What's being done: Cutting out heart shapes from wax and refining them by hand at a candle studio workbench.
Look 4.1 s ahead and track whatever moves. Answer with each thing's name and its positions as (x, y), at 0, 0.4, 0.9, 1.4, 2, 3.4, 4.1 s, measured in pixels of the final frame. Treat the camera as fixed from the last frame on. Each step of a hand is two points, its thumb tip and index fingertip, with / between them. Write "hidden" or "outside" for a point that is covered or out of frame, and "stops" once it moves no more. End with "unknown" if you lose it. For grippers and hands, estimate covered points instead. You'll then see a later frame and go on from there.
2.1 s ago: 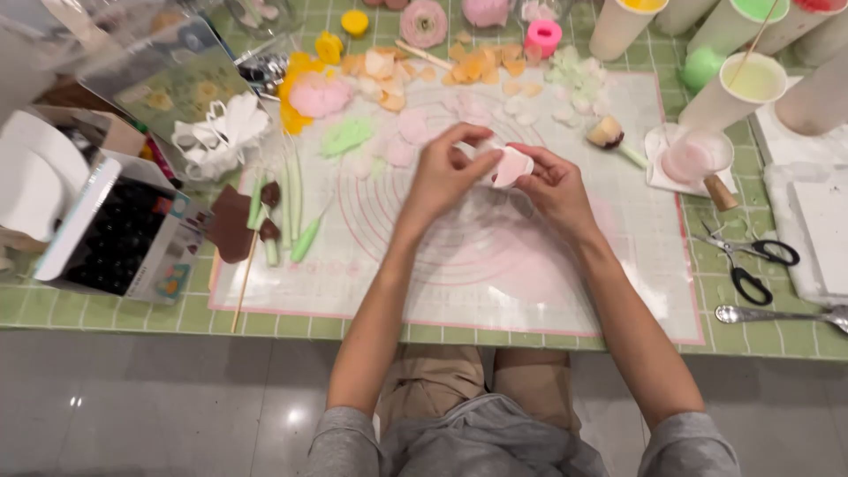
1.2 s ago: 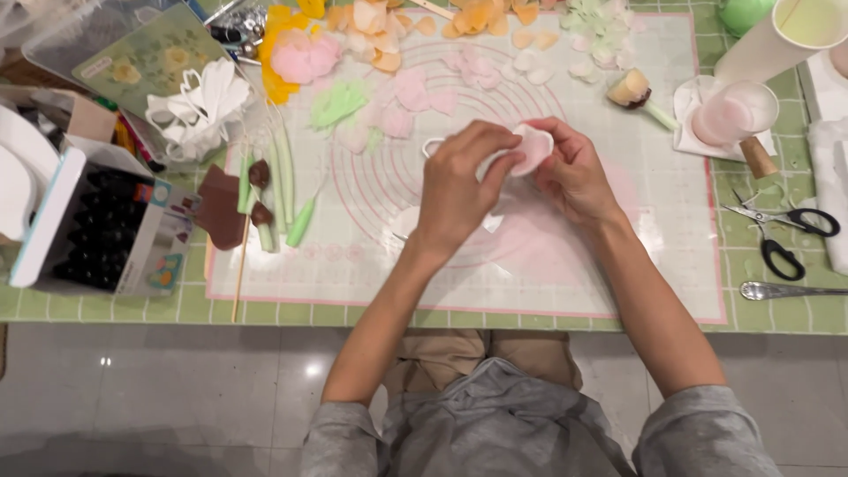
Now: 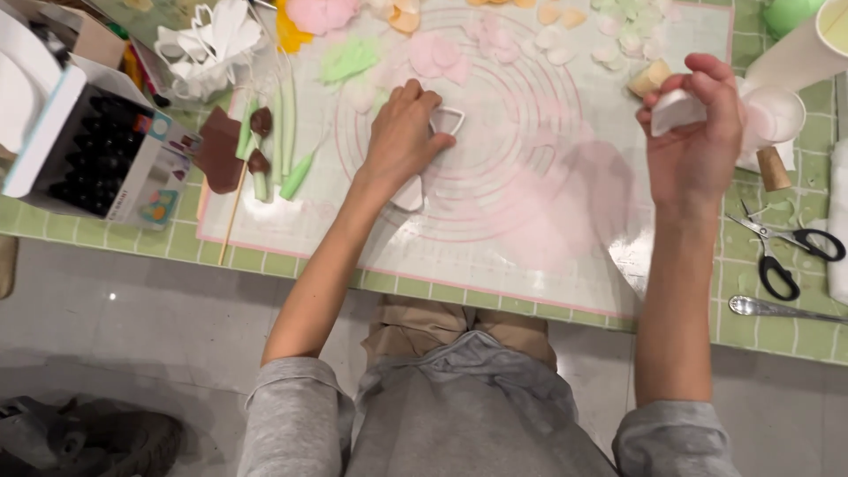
white heart-shaped cutter: (447, 122) (507, 194) (522, 194) (522, 193) (529, 195) (535, 194) (535, 188)
white petal mold, curved half: (677, 113) (663, 220) (581, 210) (576, 208) hidden hidden hidden
left hand: (450, 144)/(437, 107) (493, 213)/(515, 172) (490, 198)/(536, 177) (504, 207)/(518, 181) (510, 197)/(518, 192) (531, 181)/(535, 175) (515, 184)/(521, 173)
right hand: (703, 79)/(700, 62) (621, 206)/(618, 199) (540, 216)/(543, 184) (533, 217)/(539, 182) (535, 221)/(537, 198) (540, 218)/(544, 202) (536, 212)/(540, 189)

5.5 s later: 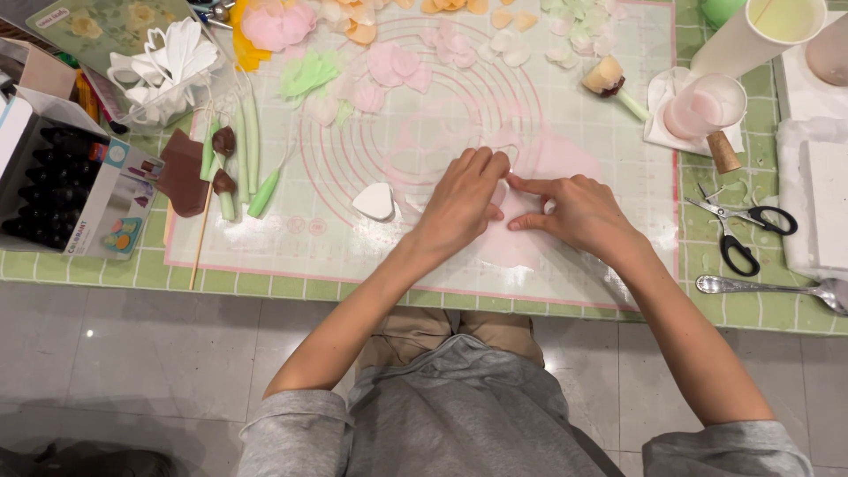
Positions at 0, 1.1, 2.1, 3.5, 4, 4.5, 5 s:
white heart-shaped cutter: (498, 193) (491, 161) (476, 126) (377, 142) stops
white petal mold, curved half: hidden (557, 179) (540, 138) (493, 145) (477, 157) (484, 149) (470, 151)
thin pink wax heart petal: hidden (491, 163) (476, 127) (482, 141) (476, 156) (482, 148) (469, 151)
left hand: (495, 213)/(507, 167) (493, 180)/(495, 167) (489, 125)/(491, 117) (470, 142)/(470, 140) (478, 146)/(465, 143) (469, 146)/(471, 131) (455, 145)/(463, 128)
right hand: (513, 233)/(513, 184) (517, 180)/(512, 169) (504, 127)/(495, 119) (511, 125)/(478, 116) (499, 122)/(456, 123) (491, 156)/(464, 118) (486, 148)/(462, 125)

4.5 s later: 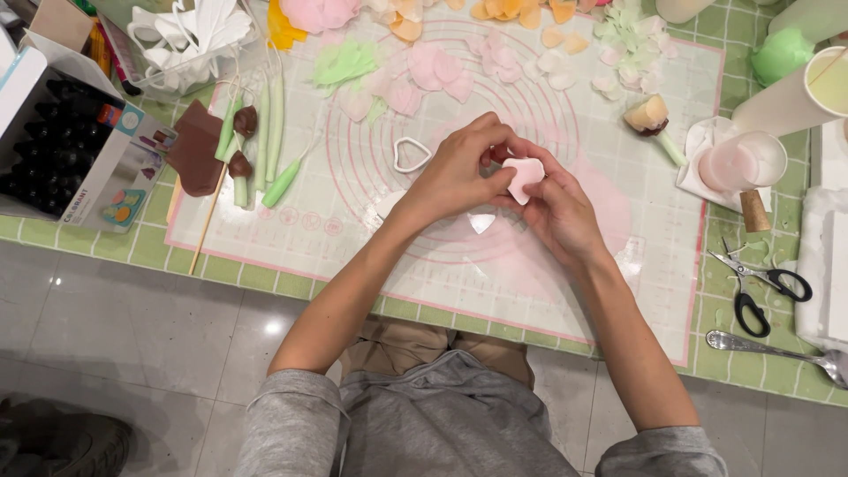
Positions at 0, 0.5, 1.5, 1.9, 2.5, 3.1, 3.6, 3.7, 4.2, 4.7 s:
white petal mold, flat-backed half: hidden hidden (421, 212) (496, 203) (522, 161) (543, 166) (573, 144) (574, 139) (563, 144) (567, 148)
white petal mold, curved half: (523, 179) (509, 178) (514, 178) (515, 178) (541, 160) (548, 161) (568, 151) (567, 149) (559, 154) (562, 157)
left hand: (512, 174)/(516, 159) (497, 171)/(508, 156) (421, 235)/(425, 180) (484, 226)/(507, 166) (543, 171)/(499, 149) (549, 142)/(525, 134) (552, 150)/(559, 128) (552, 152)/(559, 130) (549, 150)/(546, 137) (559, 151)/(550, 139)
right hand: (531, 187)/(508, 143) (528, 179)/(504, 149) (546, 164)/(508, 159) (540, 165)/(506, 158) (571, 146)/(525, 139) (557, 154)/(534, 139) (572, 150)/(570, 123) (571, 150)/(568, 126) (559, 153)/(556, 132) (565, 151)/(562, 131)

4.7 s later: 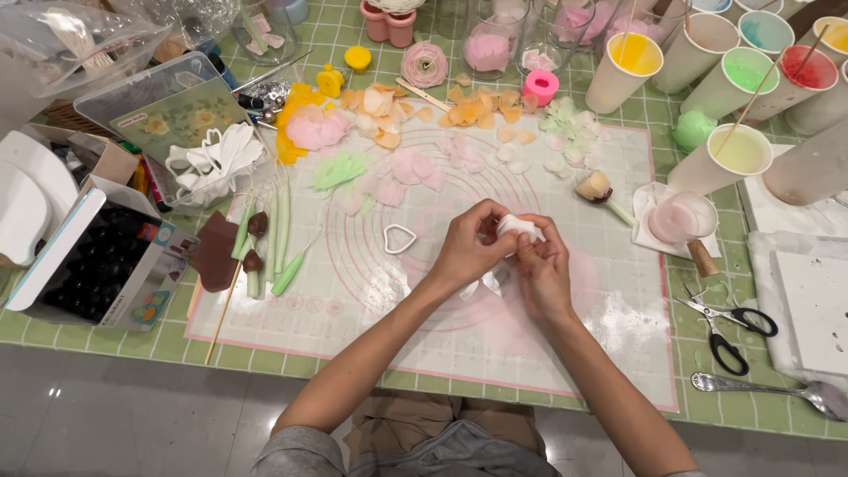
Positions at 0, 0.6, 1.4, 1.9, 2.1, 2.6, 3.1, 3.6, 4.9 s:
right hand: (523, 232)/(517, 217) (532, 228)/(532, 210) (523, 236)/(523, 242) (523, 236)/(519, 239) (521, 235)/(513, 221) (526, 234)/(528, 233) (529, 235)/(532, 231) (533, 232)/(533, 230) (530, 234)/(517, 205)

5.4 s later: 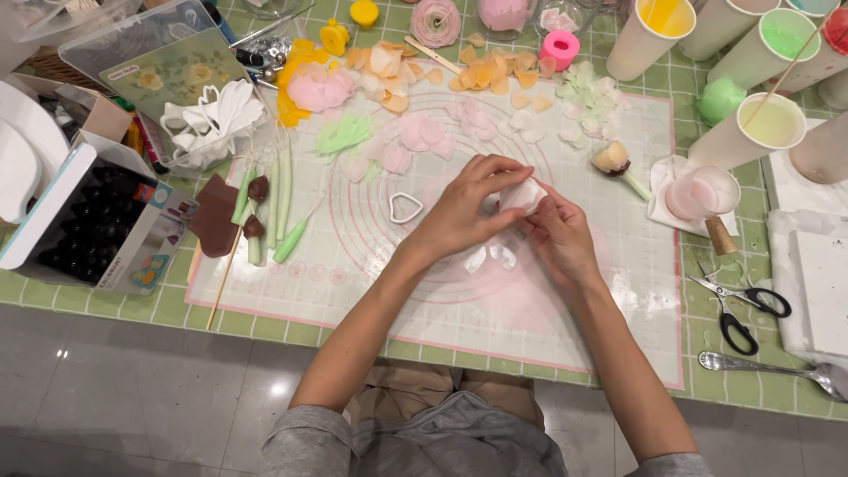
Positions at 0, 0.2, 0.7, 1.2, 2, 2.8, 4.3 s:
white heart-shaped cutter: (404, 207) (404, 207) (404, 207) (404, 207) (404, 207) (404, 207) (556, 221)
white petal mold, flat-backed half: (521, 197) (474, 169) (433, 186) stops
white petal mold, curved half: (529, 201) (521, 197) (518, 199) (522, 208) (525, 205) (531, 231) (620, 240)
thin pink wax heart petal: hidden (521, 195) (518, 198) (520, 206) (491, 182) (491, 197) (365, 203)
left hand: (517, 216)/(531, 171) (487, 186)/(489, 150) (501, 196)/(516, 167) (511, 214)/(533, 188) (487, 175)/(491, 154) (491, 185)/(496, 163) (544, 239)/(572, 196)
right hand: (546, 194)/(522, 176) (548, 192)/(515, 183) (545, 196)/(512, 182) (546, 192)/(518, 191) (550, 192)/(512, 176) (501, 215)/(503, 207) (584, 233)/(584, 217)

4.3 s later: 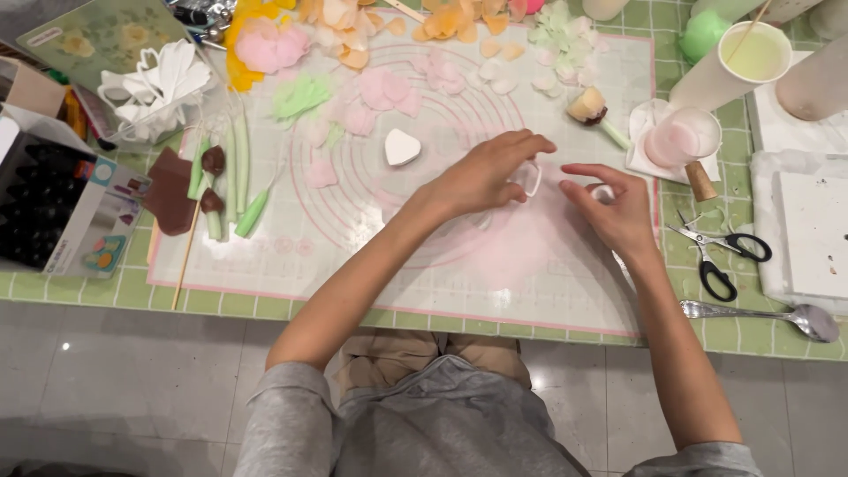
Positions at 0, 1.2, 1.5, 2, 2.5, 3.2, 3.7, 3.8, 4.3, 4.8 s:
white heart-shaped cutter: (526, 179) (537, 178) (538, 183) (558, 175) (557, 175) hidden hidden hidden hidden hidden
white petal mold, curved half: (603, 193) (581, 186) hidden hidden hidden hidden hidden hidden hidden hidden
left hand: (521, 197)/(550, 148) (515, 180)/(517, 170) (525, 171)/(527, 165) (546, 171)/(544, 176) (542, 175)/(542, 177) (538, 177)/(541, 170) (542, 174)/(548, 167) (543, 181)/(552, 173) (541, 187)/(560, 160) (539, 189)/(559, 159)
right hand: (565, 188)/(564, 171) (544, 201)/(550, 168) (548, 199)/(548, 175) (545, 199)/(557, 184) (542, 205)/(558, 190) (542, 201)/(548, 186) (571, 209)/(574, 172) (567, 213)/(573, 176) stops

